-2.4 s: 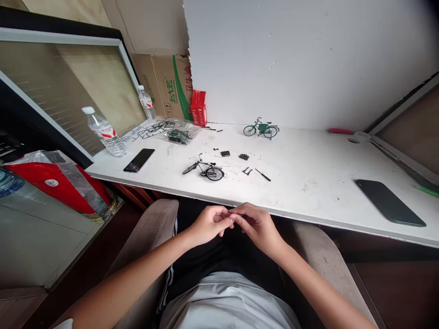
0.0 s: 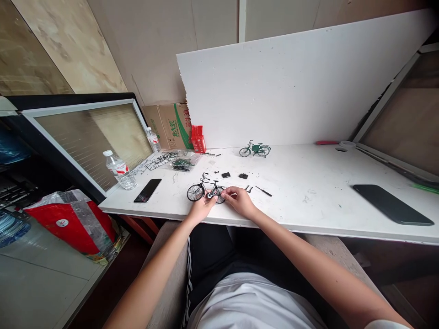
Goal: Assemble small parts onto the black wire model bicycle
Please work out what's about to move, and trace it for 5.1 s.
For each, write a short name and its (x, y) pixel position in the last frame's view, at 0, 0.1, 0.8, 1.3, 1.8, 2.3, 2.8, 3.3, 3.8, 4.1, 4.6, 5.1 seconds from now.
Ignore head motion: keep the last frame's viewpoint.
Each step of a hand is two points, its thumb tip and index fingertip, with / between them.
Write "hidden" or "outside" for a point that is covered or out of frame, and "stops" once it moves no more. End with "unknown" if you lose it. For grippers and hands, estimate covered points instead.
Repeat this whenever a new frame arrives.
right hand: (222, 194)/(222, 197) (222, 194)/(222, 197) (222, 194)/(222, 196) (222, 194)/(222, 195) (221, 194)/(223, 196) (224, 188)/(224, 196) (229, 184)/(221, 196) (222, 197)/(219, 195) stops

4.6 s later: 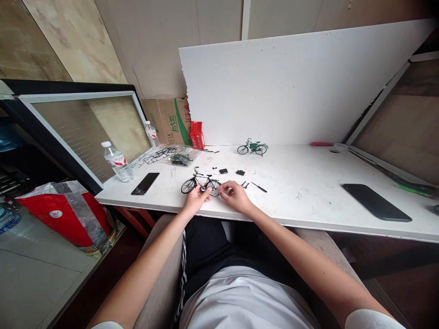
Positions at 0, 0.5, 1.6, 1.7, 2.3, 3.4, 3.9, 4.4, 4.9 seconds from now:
black wire model bicycle: (201, 185) (201, 184) (204, 194) (204, 196) stops
left hand: (212, 187)/(209, 186) (213, 188)/(209, 187) (216, 195)/(216, 190) stops

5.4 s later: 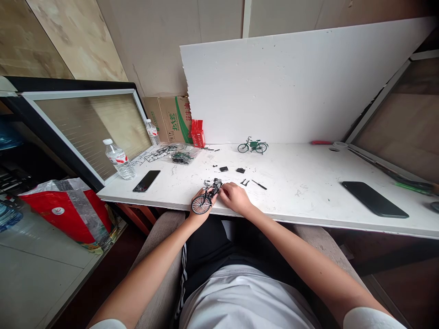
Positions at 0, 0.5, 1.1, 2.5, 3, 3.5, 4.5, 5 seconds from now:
black wire model bicycle: (206, 196) (206, 196) (206, 195) hidden (206, 197) (205, 196) (199, 182) (198, 184)
small black U-shaped kickstand part: (245, 182) (245, 182) (245, 182) (245, 182) (245, 182) (245, 182) (236, 184) (232, 185)
right hand: (221, 189)/(224, 195) (221, 192)/(223, 194) (221, 192)/(222, 192) (221, 194)/(222, 193) (221, 193)/(223, 196) (224, 193)/(223, 193) (237, 187)/(237, 194) (229, 187)/(231, 186)

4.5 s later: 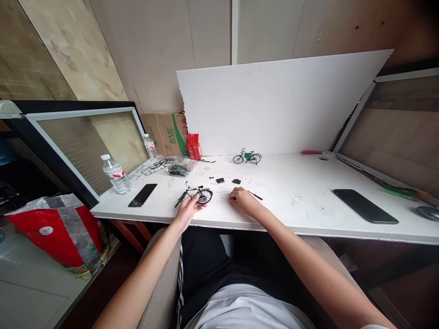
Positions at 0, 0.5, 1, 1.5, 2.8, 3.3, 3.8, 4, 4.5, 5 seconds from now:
small black U-shaped kickstand part: (232, 196) (228, 197) (224, 198) (224, 198) (217, 201) stops
right hand: (233, 199)/(233, 205) (225, 199)/(227, 197) (227, 200)/(225, 197) (226, 199)/(227, 198) (220, 203)/(216, 202) (218, 203)/(214, 203) stops

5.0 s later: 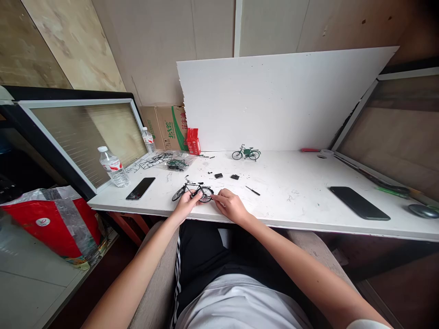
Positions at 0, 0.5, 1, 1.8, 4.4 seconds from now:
right hand: (217, 200)/(210, 198) (215, 201)/(212, 200) (215, 201)/(212, 200) (215, 201)/(213, 200) (211, 206)/(211, 189)

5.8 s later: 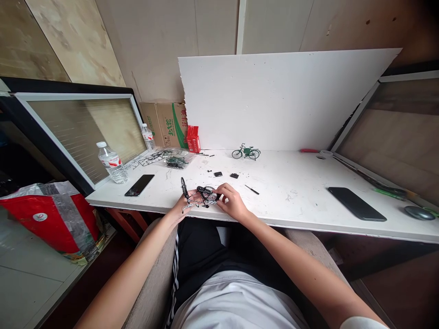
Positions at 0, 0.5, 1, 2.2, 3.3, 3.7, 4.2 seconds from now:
black wire model bicycle: (200, 195) (199, 193) (201, 193) (199, 208) (205, 213) stops

